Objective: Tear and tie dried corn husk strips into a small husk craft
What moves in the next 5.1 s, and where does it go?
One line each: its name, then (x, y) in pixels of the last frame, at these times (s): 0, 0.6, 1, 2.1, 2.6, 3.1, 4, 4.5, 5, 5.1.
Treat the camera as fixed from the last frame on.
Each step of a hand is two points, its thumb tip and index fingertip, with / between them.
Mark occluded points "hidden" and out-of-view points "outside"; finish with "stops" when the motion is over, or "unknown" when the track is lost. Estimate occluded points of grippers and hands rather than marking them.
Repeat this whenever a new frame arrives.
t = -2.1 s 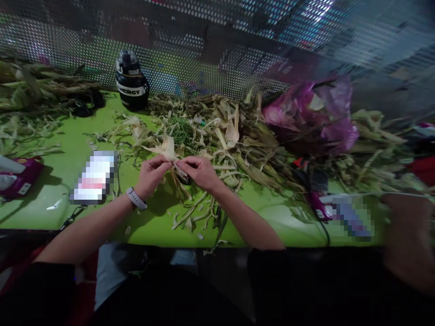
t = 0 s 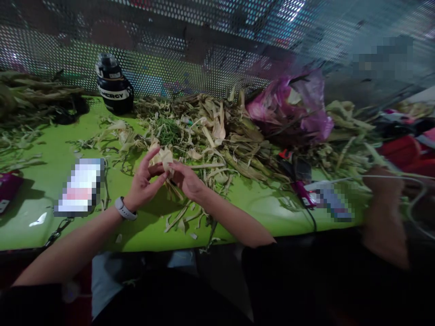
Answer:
pale dried corn husk piece: (165, 158) (174, 151) (174, 167) (151, 155) (153, 153) (170, 144) (162, 142) (185, 152) (163, 137) (160, 134)
thin torn husk strip: hidden hidden hidden hidden hidden hidden hidden (175, 137) (186, 153) (187, 155)
left hand: (170, 178)/(160, 149) (154, 168)/(156, 160) (162, 175)/(163, 174) (122, 138)/(132, 140) (134, 136)/(137, 137) unknown
right hand: (168, 165)/(164, 167) (195, 139)/(193, 140) (192, 147)/(191, 139) (179, 169)/(166, 175) (173, 171)/(178, 178) (173, 158)/(176, 166) (173, 157)/(170, 164) (172, 160)/(173, 163) (185, 155)/(185, 154) (189, 155)/(191, 154)

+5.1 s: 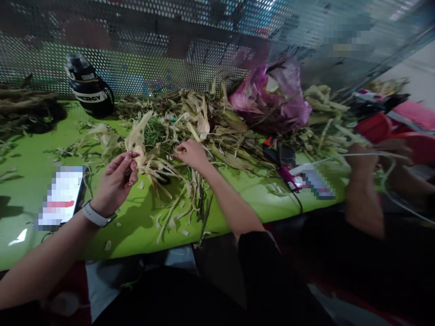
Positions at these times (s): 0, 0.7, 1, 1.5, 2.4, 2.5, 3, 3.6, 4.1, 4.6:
pale dried corn husk piece: (137, 136) (123, 137) (123, 137) (131, 132) (143, 141) (139, 142) (97, 120) (108, 128) (111, 126) (113, 126)
bunch of husk scraps: (160, 168) (160, 168) (160, 168) (160, 168) (160, 168) (160, 168) (158, 170) (165, 160) (187, 123) (190, 137)
thin torn husk strip: (173, 154) (206, 130) (215, 97) (280, 35) hidden hidden hidden hidden hidden hidden
left hand: (134, 158)/(137, 156) (125, 155)/(126, 153) (124, 153)/(127, 150) (132, 145)/(135, 144) (137, 154)/(137, 158) (132, 153)/(133, 157) (96, 129)/(93, 133) (105, 132)/(105, 135) (111, 133)/(111, 136) (111, 134)/(111, 136)
right hand: (175, 154)/(177, 152) (209, 120)/(211, 121) (226, 95)/(222, 89) unknown

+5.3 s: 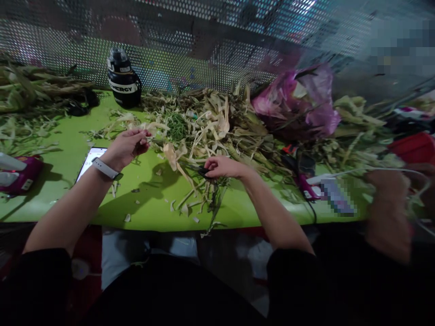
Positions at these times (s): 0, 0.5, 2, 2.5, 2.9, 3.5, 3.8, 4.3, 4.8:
pale dried corn husk piece: (154, 129) (153, 124) (166, 134) (166, 139) (168, 138) (167, 146) (170, 146) (170, 147) (174, 150)
black-handled scissors: (200, 168) (214, 171) (187, 179) stops
left hand: (146, 133)/(150, 135) (144, 130)/(148, 131) (164, 141)/(164, 144) (167, 147)/(165, 152) (168, 146)/(164, 152) (165, 153)/(166, 155) (165, 154)/(167, 156) (170, 157)/(172, 161) (174, 163)/(170, 172)
right hand: (206, 176)/(206, 171) (214, 173)/(216, 176) (181, 164)/(180, 157) (169, 147)/(171, 155) (160, 163)/(163, 155) (173, 147)/(178, 153) (181, 141)/(186, 146) (182, 136)/(186, 141) (182, 135)/(187, 142)

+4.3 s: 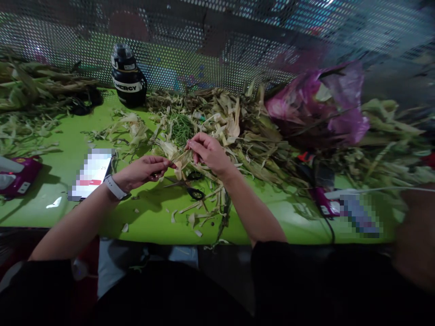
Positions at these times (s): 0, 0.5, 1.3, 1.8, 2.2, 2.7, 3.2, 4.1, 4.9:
pale dried corn husk piece: (173, 154) (177, 157) (177, 155) (178, 152) (176, 153) (175, 155) (174, 153) (180, 149) (174, 144)
left hand: (172, 165)/(175, 169) (177, 171)/(173, 181) (173, 161)/(177, 167) (170, 161)/(171, 163) (169, 157)/(167, 162) (175, 169)/(178, 173) (170, 163)/(171, 167) (170, 158)/(172, 160) (164, 153)/(166, 153)
right hand: (187, 142)/(191, 148) (186, 142)/(193, 149) (177, 173)/(177, 173) (167, 171)/(169, 168) (171, 171)/(176, 176) (179, 152)/(182, 159) (169, 176)/(176, 182) (176, 168)/(175, 169) (171, 159)/(169, 164)

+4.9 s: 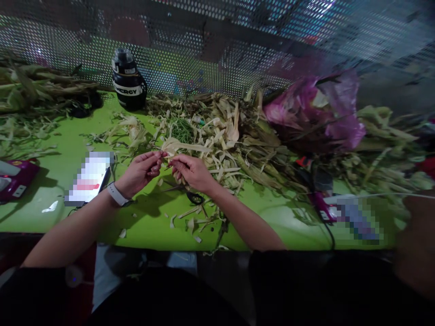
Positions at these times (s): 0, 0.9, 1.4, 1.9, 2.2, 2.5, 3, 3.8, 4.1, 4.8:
pale dried corn husk piece: (174, 148) (174, 151) (173, 156) (175, 154) (174, 160) (181, 158) (179, 153) (180, 156) (177, 154) (175, 151)
left hand: (163, 157)/(165, 158) (169, 161)/(170, 163) (180, 173)/(179, 167) (176, 170)/(173, 173) (180, 181)/(178, 185) (175, 167)/(173, 171) (168, 164)/(166, 164) (171, 167)/(171, 166) (169, 163)/(168, 164) (167, 160)/(165, 161)
right hand: (171, 163)/(168, 168) (172, 162)/(170, 170) (182, 150)/(183, 160) (172, 168)/(180, 176) (172, 162)/(173, 167) (173, 176)/(173, 181) (168, 166)/(169, 161) (170, 169)/(169, 170) (169, 168)/(170, 167) (178, 162)/(181, 168)

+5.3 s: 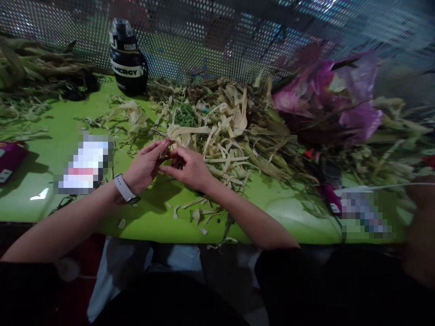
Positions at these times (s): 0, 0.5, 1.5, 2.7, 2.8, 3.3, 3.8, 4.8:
pale dried corn husk piece: (178, 134) (179, 133) (180, 143) (179, 143) (178, 144) (180, 146) (181, 153) (179, 149)
left hand: (170, 143)/(168, 143) (172, 145)/(171, 145) (182, 160)/(183, 156) (182, 168)/(182, 165) (183, 167)/(182, 165) (177, 161)/(176, 156) (183, 169)/(180, 171) (176, 156)/(176, 152)
right hand: (160, 168)/(170, 162) (172, 153)/(171, 156) (184, 152)/(185, 155) (181, 159)/(177, 159) (181, 160)/(176, 158) (184, 160)/(187, 160) (177, 148)/(181, 153) (182, 164)/(184, 157)

